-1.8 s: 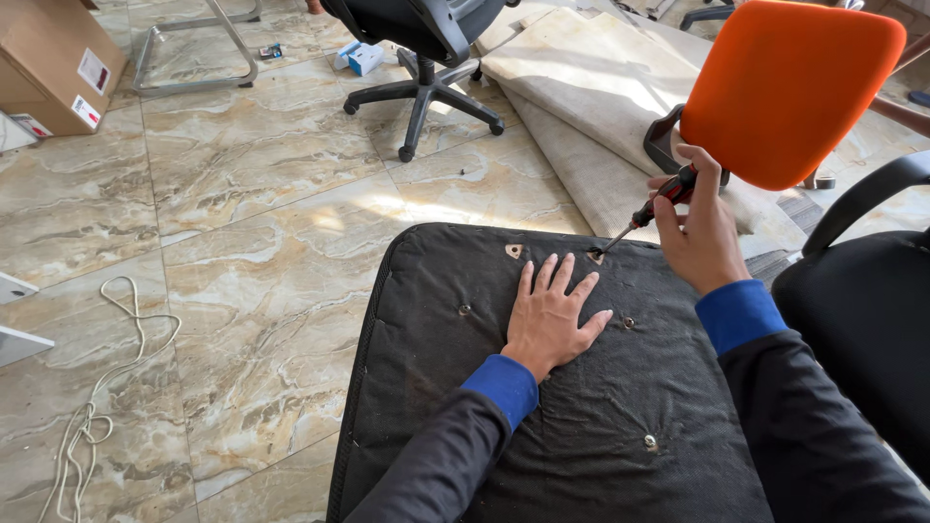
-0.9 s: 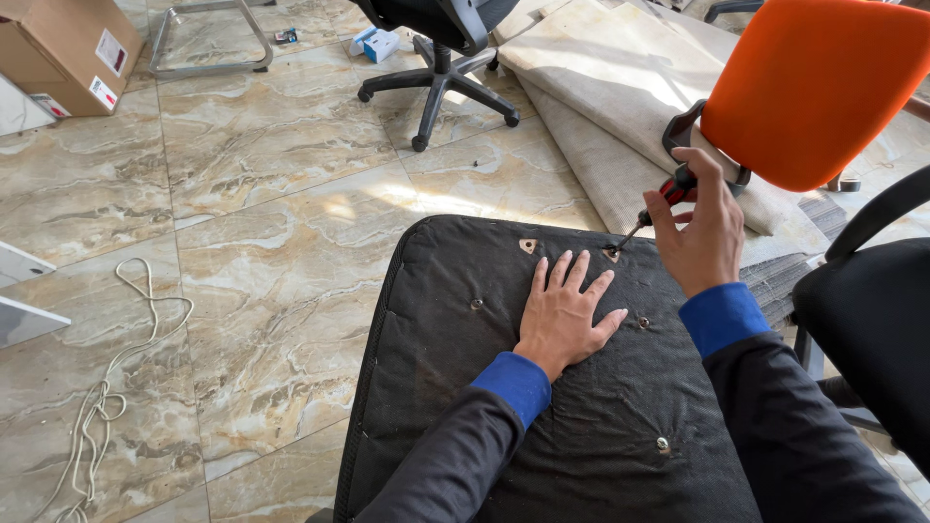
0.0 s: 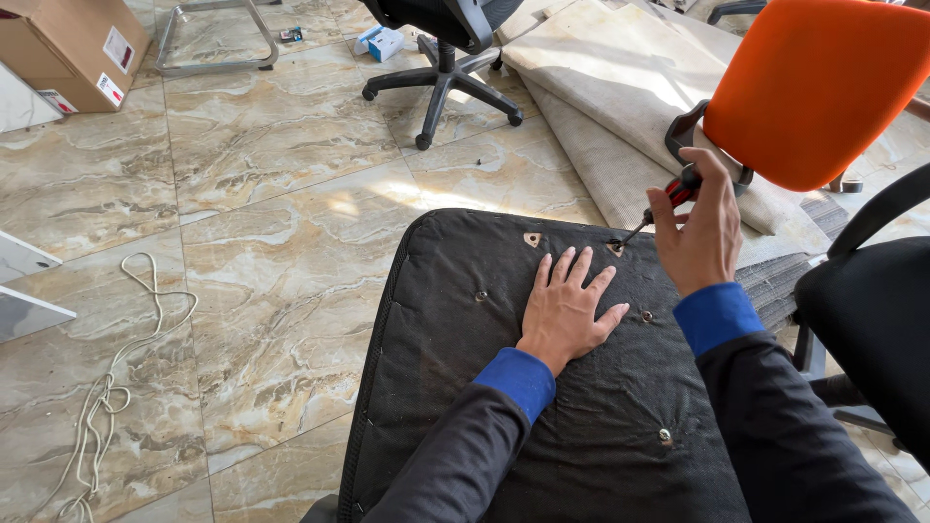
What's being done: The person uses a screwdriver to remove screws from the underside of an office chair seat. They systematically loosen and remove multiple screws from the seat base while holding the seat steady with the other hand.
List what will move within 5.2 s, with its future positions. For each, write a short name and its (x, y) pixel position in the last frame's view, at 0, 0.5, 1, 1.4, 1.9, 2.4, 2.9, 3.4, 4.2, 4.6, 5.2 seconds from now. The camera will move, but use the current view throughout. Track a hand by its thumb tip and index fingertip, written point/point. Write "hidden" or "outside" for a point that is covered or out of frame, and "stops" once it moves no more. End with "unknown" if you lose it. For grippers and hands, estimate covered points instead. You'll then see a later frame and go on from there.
right hand: (652, 185)/(688, 151) (671, 177)/(698, 143) (674, 188)/(705, 147) (686, 186)/(718, 147) (668, 197)/(699, 156) (662, 192)/(694, 148) (663, 194)/(697, 145) (655, 192)/(686, 136) (666, 188)/(702, 142) (663, 194)/(695, 142) (673, 186)/(709, 133)

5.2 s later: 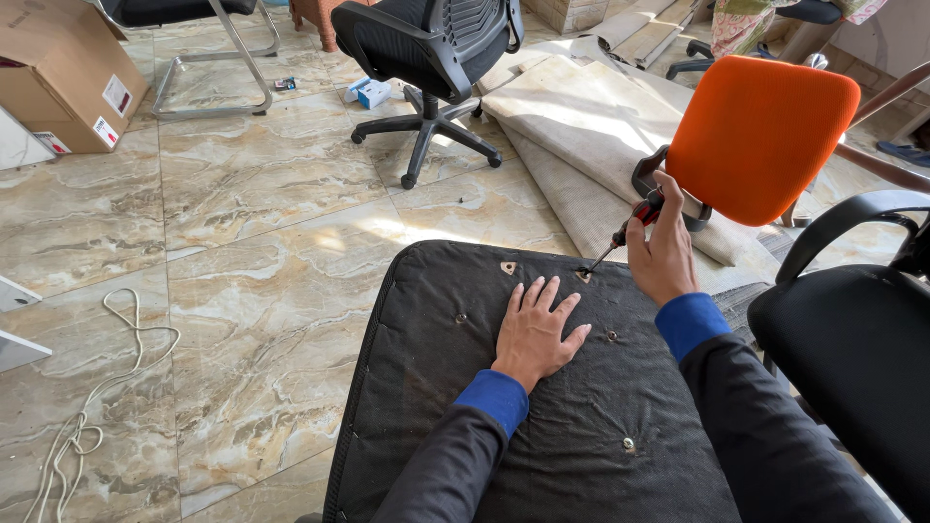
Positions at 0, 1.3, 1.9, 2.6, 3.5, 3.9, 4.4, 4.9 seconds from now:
red and black screwdriver: (629, 227) (625, 228) (685, 296) (676, 300) (711, 319) (750, 340) (744, 373) (728, 386)
left hand: (588, 329)/(575, 293) (588, 327)/(576, 290) (576, 311)/(555, 273) (452, 284)/(403, 256) (431, 301)/(373, 300) (478, 343)/(442, 297) (571, 449)/(563, 389) outside/(627, 431)
right hand: (629, 218)/(656, 172) (611, 225)/(648, 184) (687, 262)/(680, 274) (657, 304)/(693, 295) (688, 323)/(709, 314) (722, 325)/(748, 321) (778, 358)/(788, 310) (746, 381)/(757, 327)

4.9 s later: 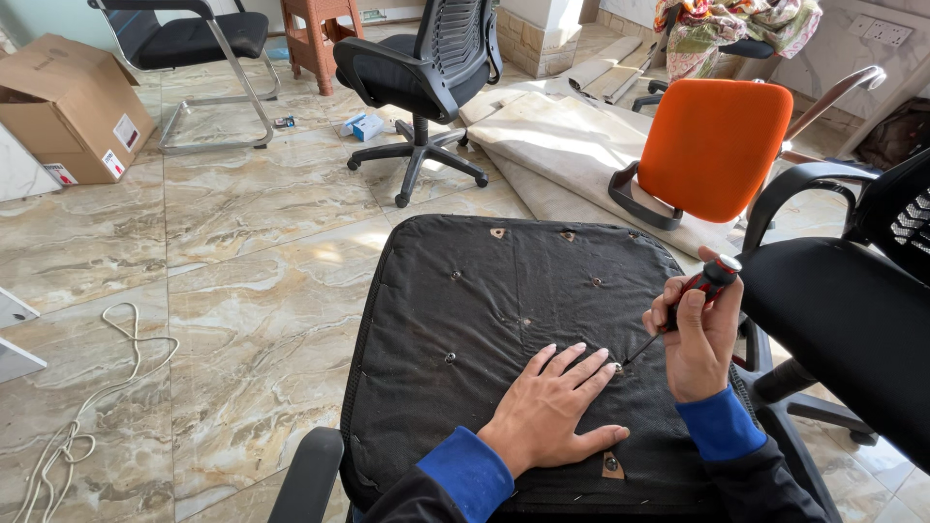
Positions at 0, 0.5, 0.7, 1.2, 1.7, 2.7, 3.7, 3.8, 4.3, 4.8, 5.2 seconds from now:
red and black screwdriver: (686, 302) (686, 306) (689, 306) (690, 310) (684, 313) (681, 306) (678, 295) (677, 295) (671, 291) stops
right hand: (698, 291)/(704, 252) (731, 293)/(701, 256) (738, 294)/(704, 258) (740, 305)/(708, 262) (738, 306)/(695, 269) (732, 301)/(683, 288) (716, 300)/(667, 289) (716, 299)/(659, 294) (706, 295)/(661, 289) (699, 295)/(642, 299) (699, 295)/(642, 303)

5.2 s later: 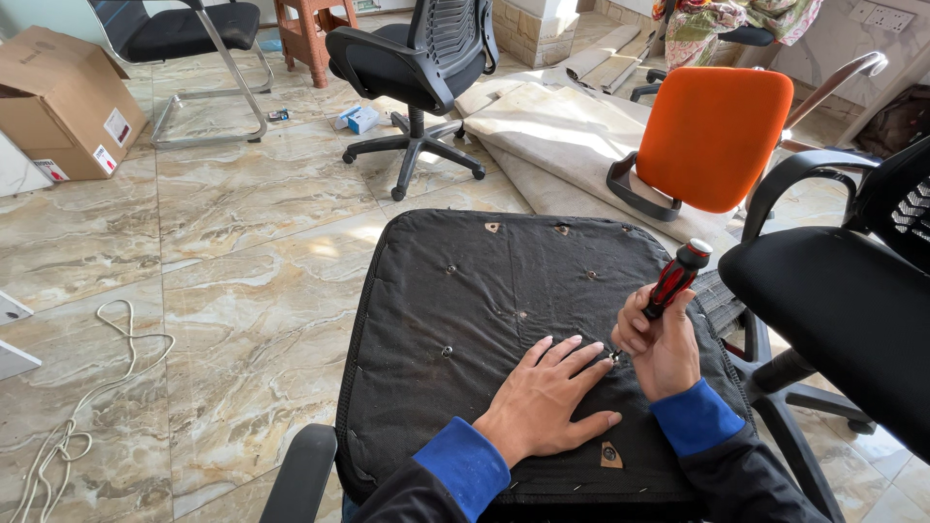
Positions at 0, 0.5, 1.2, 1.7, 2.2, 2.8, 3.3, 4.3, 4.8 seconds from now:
right hand: (698, 289)/(641, 298) (698, 291)/(636, 300) (690, 291)/(635, 303) (662, 293)/(636, 291) (658, 293)/(644, 287) (662, 291)/(645, 290) (659, 291)/(645, 288) (677, 287)/(643, 275) (683, 282)/(647, 269)

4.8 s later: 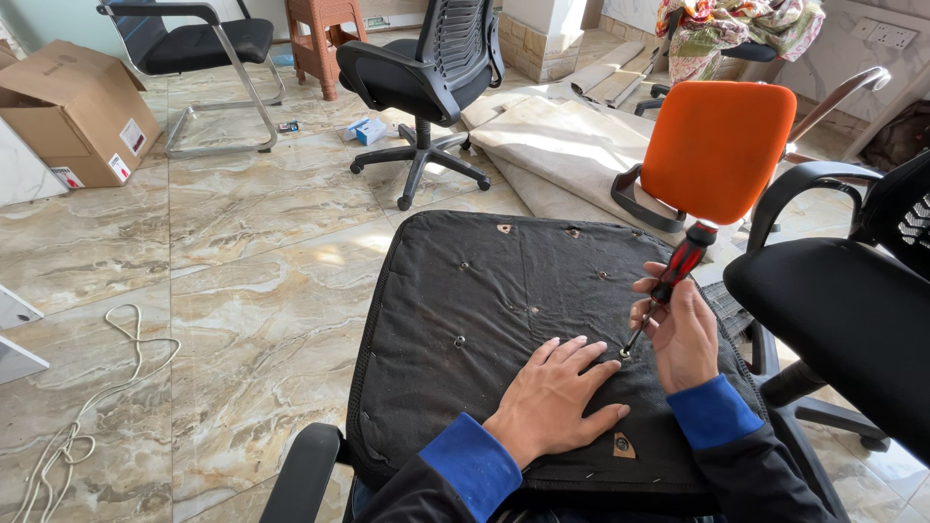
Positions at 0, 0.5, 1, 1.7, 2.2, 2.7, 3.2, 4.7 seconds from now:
red and black screwdriver: (673, 276) (678, 284) (667, 282) (667, 282) (678, 290) stops
right hand: (689, 285)/(653, 272) (695, 290)/(651, 279) (687, 291)/(639, 281) (687, 288)/(648, 283) (709, 286)/(651, 297) (718, 288)/(663, 289) (724, 290)/(664, 292) (714, 294)/(662, 290)

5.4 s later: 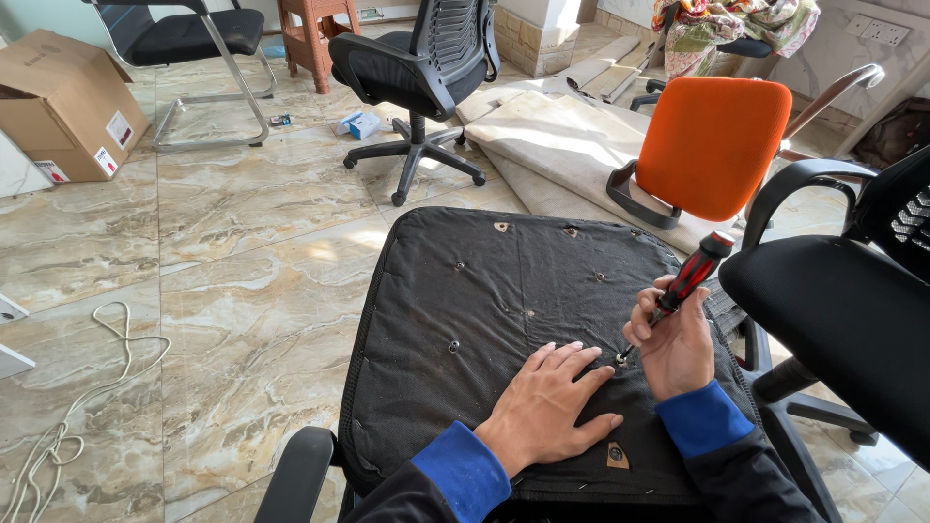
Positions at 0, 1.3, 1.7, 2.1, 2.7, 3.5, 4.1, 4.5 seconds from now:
right hand: (709, 290)/(661, 284) (667, 290)/(646, 270) (658, 293)/(652, 287) (697, 290)/(648, 279) (670, 290)/(649, 282) (672, 299)/(660, 281) (700, 295)/(655, 278) (681, 291)/(660, 283)

